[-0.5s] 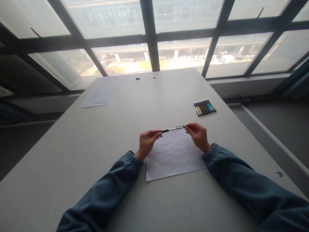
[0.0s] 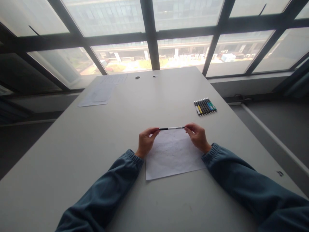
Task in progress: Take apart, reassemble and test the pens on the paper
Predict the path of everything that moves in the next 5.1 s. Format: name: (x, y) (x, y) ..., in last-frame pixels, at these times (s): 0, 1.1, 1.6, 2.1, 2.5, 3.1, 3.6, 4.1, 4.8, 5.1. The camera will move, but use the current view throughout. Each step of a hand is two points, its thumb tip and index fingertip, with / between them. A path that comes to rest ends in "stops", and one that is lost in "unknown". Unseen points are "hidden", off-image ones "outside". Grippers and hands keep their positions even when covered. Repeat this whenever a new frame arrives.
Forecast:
left hand: (160, 132)/(159, 129) (160, 131)/(160, 130) (160, 131)/(160, 130) (160, 132)/(160, 131) (160, 132)/(160, 131) (160, 132)/(160, 132) (160, 132)/(159, 133) stops

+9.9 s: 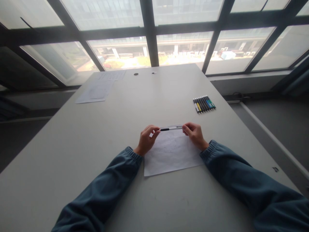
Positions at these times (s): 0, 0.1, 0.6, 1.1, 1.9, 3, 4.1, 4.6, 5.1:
black and white pen: (172, 129) (172, 129) (171, 130) (171, 128) (171, 129) (174, 129) (187, 122) (177, 123) (172, 130)
left hand: (160, 131)/(159, 131) (160, 131)/(159, 133) (159, 131)/(157, 139) (161, 133)/(159, 126) (159, 132)/(160, 128) (162, 133)/(163, 130) (157, 128)/(157, 128) stops
right hand: (183, 126)/(183, 130) (183, 127)/(183, 131) (182, 127)/(183, 131) (183, 126)/(184, 130) (182, 127)/(183, 130) (181, 128)/(181, 127) (195, 121)/(196, 122) (183, 125)/(183, 122) (179, 130)/(178, 129)

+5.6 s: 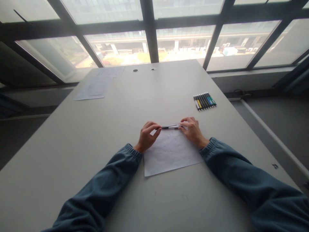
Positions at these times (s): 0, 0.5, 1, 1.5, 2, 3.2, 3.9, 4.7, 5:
thin ink refill: (170, 126) (170, 131) (177, 123) (175, 133) (177, 131) stops
left hand: (161, 129)/(161, 129) (163, 131)/(164, 131) (161, 129)/(162, 129) (164, 134)/(166, 135) (159, 129)/(163, 126) (153, 127)/(157, 124) (154, 125)/(156, 121) unknown
right hand: (180, 126)/(178, 126) (175, 132)/(173, 132) (182, 124)/(181, 126) (181, 132)/(180, 134) (181, 129)/(183, 132) (188, 123)/(184, 123) (191, 123)/(187, 120) stops

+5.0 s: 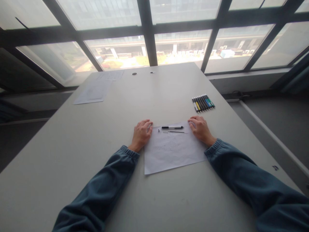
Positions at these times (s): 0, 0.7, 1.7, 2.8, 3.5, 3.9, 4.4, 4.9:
left hand: (151, 127)/(153, 123) (162, 133)/(163, 131) (161, 131)/(161, 131) (163, 133)/(163, 133) (164, 134)/(165, 134) (163, 131)/(162, 126) (159, 130)/(159, 128) (160, 130)/(160, 129)
right hand: (190, 123)/(187, 122) (189, 122)/(187, 120) (181, 131)/(181, 132) (179, 133)/(179, 135) (178, 135)/(177, 138) (179, 133)/(178, 135) (181, 130)/(180, 133) (181, 130)/(180, 133)

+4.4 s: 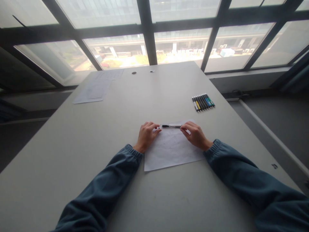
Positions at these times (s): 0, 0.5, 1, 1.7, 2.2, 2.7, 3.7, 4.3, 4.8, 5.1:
black and white pen: (172, 126) (172, 126) (172, 126) (172, 126) (172, 126) (172, 126) (182, 120) (182, 119) (182, 120) (178, 124)
thin ink refill: (173, 128) (174, 127) (172, 129) (172, 132) (172, 133) (171, 133) (162, 120) (160, 120) (164, 122) (164, 125)
left hand: (160, 130)/(160, 128) (161, 129)/(161, 129) (163, 130)/(163, 129) (165, 133)/(166, 132) (166, 135)/(167, 133) (165, 134)/(165, 134) (155, 125)/(154, 124) (153, 124)/(153, 124) (155, 124)/(155, 124) (160, 127)/(159, 127)
right hand: (182, 129)/(181, 132) (182, 130)/(181, 132) (181, 131)/(180, 133) (180, 133)/(179, 135) (179, 134)/(178, 137) (185, 125)/(180, 123) (187, 122)/(187, 122) (189, 120)/(190, 121) (192, 120)/(190, 121) (188, 123)/(186, 123)

